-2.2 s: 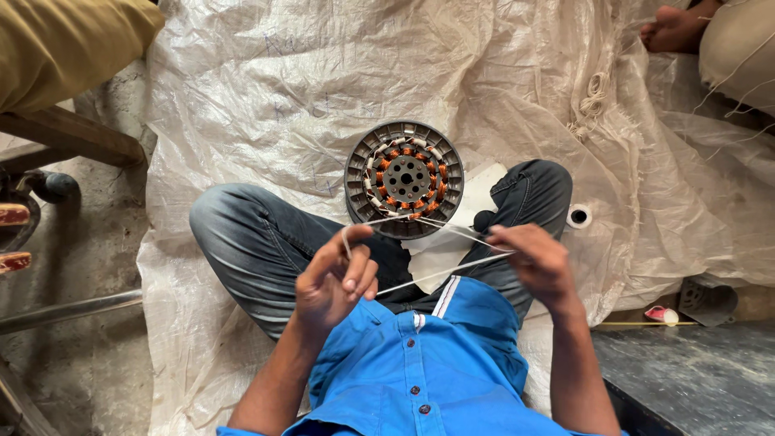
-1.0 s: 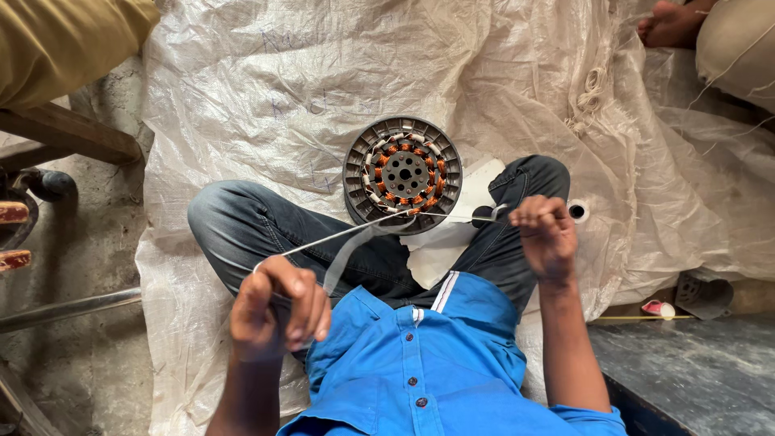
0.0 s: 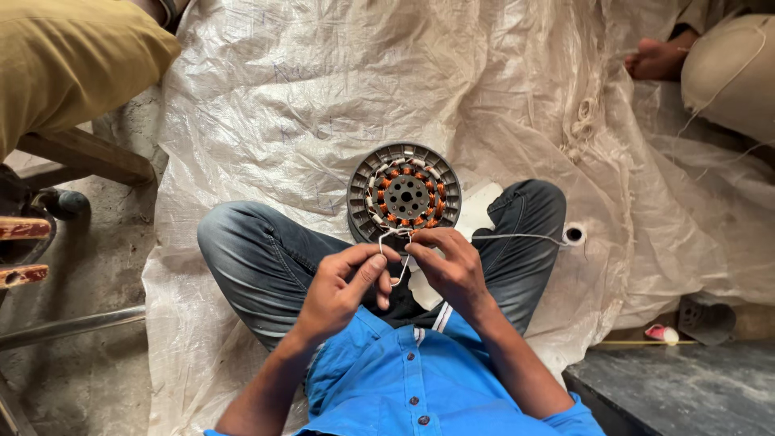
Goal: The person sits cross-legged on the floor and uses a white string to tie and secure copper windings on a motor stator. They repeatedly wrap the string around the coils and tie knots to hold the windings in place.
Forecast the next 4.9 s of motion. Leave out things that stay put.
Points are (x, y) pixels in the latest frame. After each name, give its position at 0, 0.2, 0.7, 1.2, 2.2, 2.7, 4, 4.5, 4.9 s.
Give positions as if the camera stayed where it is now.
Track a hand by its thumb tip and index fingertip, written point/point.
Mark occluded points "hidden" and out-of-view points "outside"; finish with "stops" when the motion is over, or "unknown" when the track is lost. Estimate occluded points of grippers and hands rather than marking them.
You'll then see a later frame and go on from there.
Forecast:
white string: (408, 240) (406, 241) (406, 215) (396, 193) (410, 215) (414, 228) (398, 280) (397, 283) (394, 286)
left hand: (381, 262)/(397, 260) (345, 185)/(356, 182) (389, 229)/(382, 214) (392, 236)/(387, 220) (401, 236)/(399, 222) (399, 238)/(399, 222) (398, 239)/(398, 224) (394, 240)/(400, 228) (391, 233)/(393, 221)
right hand: (415, 254)/(409, 247) (412, 251)/(412, 245) (411, 249)/(414, 241) (404, 209)/(403, 199) (428, 228)/(439, 217) (430, 274)/(438, 273) (403, 344)/(407, 333) (398, 339)/(401, 332) (398, 339)/(385, 334)

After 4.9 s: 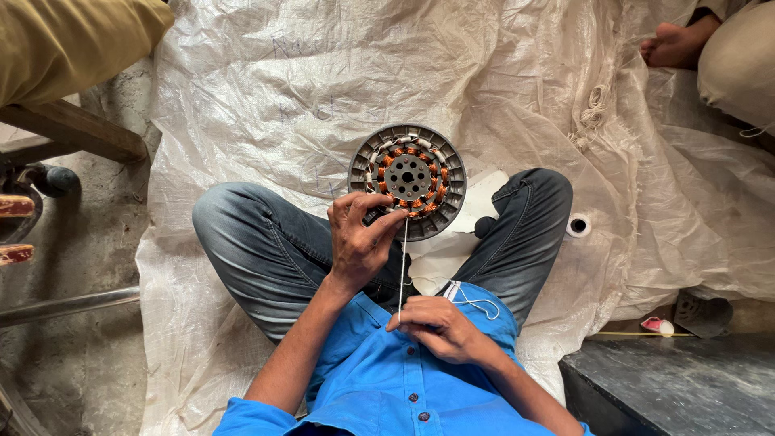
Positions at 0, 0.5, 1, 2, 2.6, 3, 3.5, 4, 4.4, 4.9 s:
white string: (402, 279) (398, 280) (426, 315) (439, 289) (408, 271) (428, 258) (408, 254) (407, 249) (406, 243) (403, 237)
left hand: (402, 225)/(405, 212) (397, 228)/(407, 214) (415, 327)/(413, 317) (439, 296)/(445, 287) (404, 336)/(403, 330) (431, 308)/(435, 269) (414, 279)/(414, 272) (409, 266)/(411, 266) (390, 254)/(398, 266) (413, 244)/(412, 249)
right hand: (404, 331)/(392, 326) (398, 337)/(383, 330) (478, 327)/(476, 318) (458, 295)/(455, 286) (514, 229)/(517, 221) (506, 228)/(500, 222) (432, 274)/(430, 262) (431, 266)/(433, 252) (436, 267)/(438, 255) (439, 247)/(446, 240)

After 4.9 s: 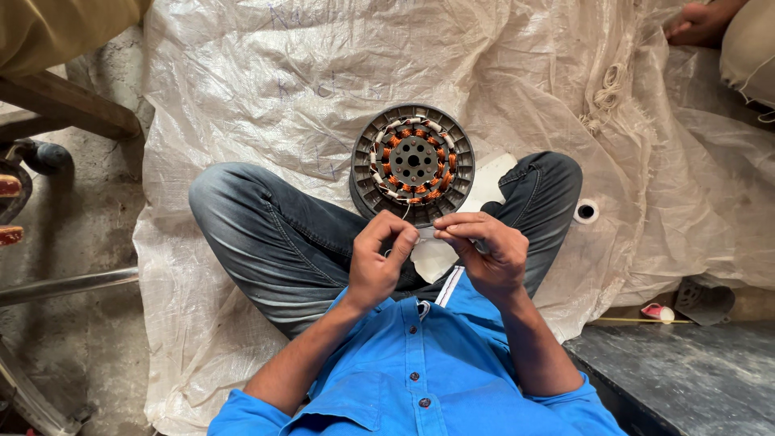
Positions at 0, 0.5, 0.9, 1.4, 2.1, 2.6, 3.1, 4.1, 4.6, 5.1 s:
white string: (404, 224) (407, 228) (404, 229) (405, 230) (409, 244) (396, 234) (389, 260) (429, 210) (413, 232) (412, 184)
left hand: (415, 231)/(413, 235) (404, 232)/(402, 224) (405, 233)/(403, 226) (403, 232)/(401, 225) (414, 213)/(418, 202) (423, 264)/(422, 245) (435, 322)/(450, 309) (376, 264)/(396, 265) (388, 228)/(411, 230) (384, 135)/(379, 137)
right hand: (441, 235)/(450, 229) (441, 190)/(448, 187) (435, 180)/(439, 174) (427, 182)/(431, 178) (416, 178)/(419, 170) (401, 281)/(387, 270) (390, 369)/(361, 360) (641, 220)/(655, 222) (416, 224)/(416, 215) (427, 220)/(429, 212)

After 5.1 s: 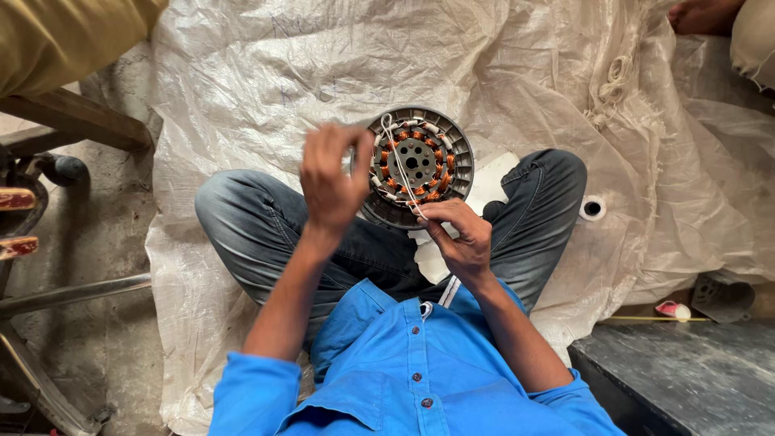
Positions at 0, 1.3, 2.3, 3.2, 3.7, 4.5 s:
white string: (406, 184) (403, 178) (416, 213) (402, 241) (408, 239) (448, 278)
left hand: (375, 136)/(370, 139) (400, 213)/(402, 194) (401, 214)/(400, 196) (404, 209)/(403, 199) (401, 209)/(402, 198) (428, 285)/(430, 274)
right hand: (422, 220)/(423, 212) (430, 194)/(442, 188) (410, 225)/(422, 212) (403, 266)/(394, 262) (410, 265)/(402, 262) (504, 292)/(504, 284)

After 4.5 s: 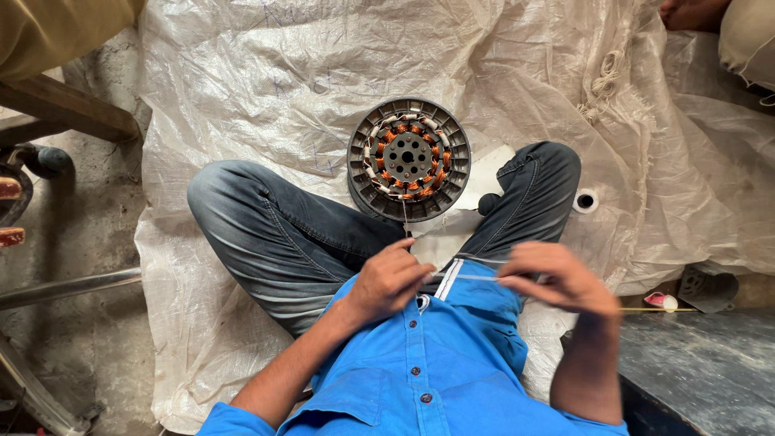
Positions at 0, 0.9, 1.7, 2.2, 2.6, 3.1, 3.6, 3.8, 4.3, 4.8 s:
white string: (448, 272) (506, 254) (400, 223) (401, 220) (403, 229) (402, 220) (404, 217) (403, 214) (403, 208) (407, 200)
left hand: (429, 280)/(431, 269) (414, 278)/(411, 276) (412, 255)/(409, 237) (410, 253)/(414, 238) (406, 253)/(395, 246) (389, 225)/(403, 240) (418, 233)/(418, 239) (413, 228)/(398, 217) (403, 217)/(396, 213) (406, 212)/(402, 198)
right hand: (505, 286)/(504, 278) (720, 214)/(714, 208) (436, 244)/(426, 235) (433, 256)/(437, 230) (423, 261)/(419, 248) (430, 244)/(432, 238) (426, 225)/(434, 219) (438, 196)/(442, 192) (425, 180)/(427, 175) (414, 173)/(418, 170)

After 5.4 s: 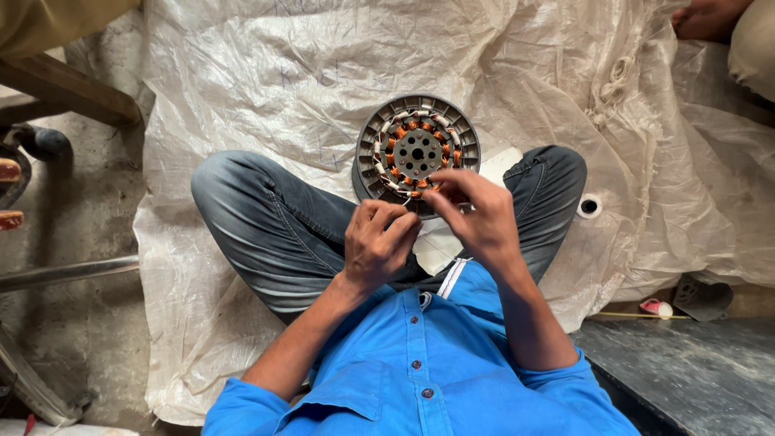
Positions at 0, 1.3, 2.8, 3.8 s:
white string: (407, 202) (373, 226) (416, 198) (402, 172)
left hand: (420, 225)/(416, 216) (415, 279)/(416, 270) (385, 114)/(369, 114) (405, 201)/(405, 187)
right hand: (423, 199)/(430, 177) (424, 241)/(423, 235) (418, 213)/(424, 209) (411, 170)/(417, 163)

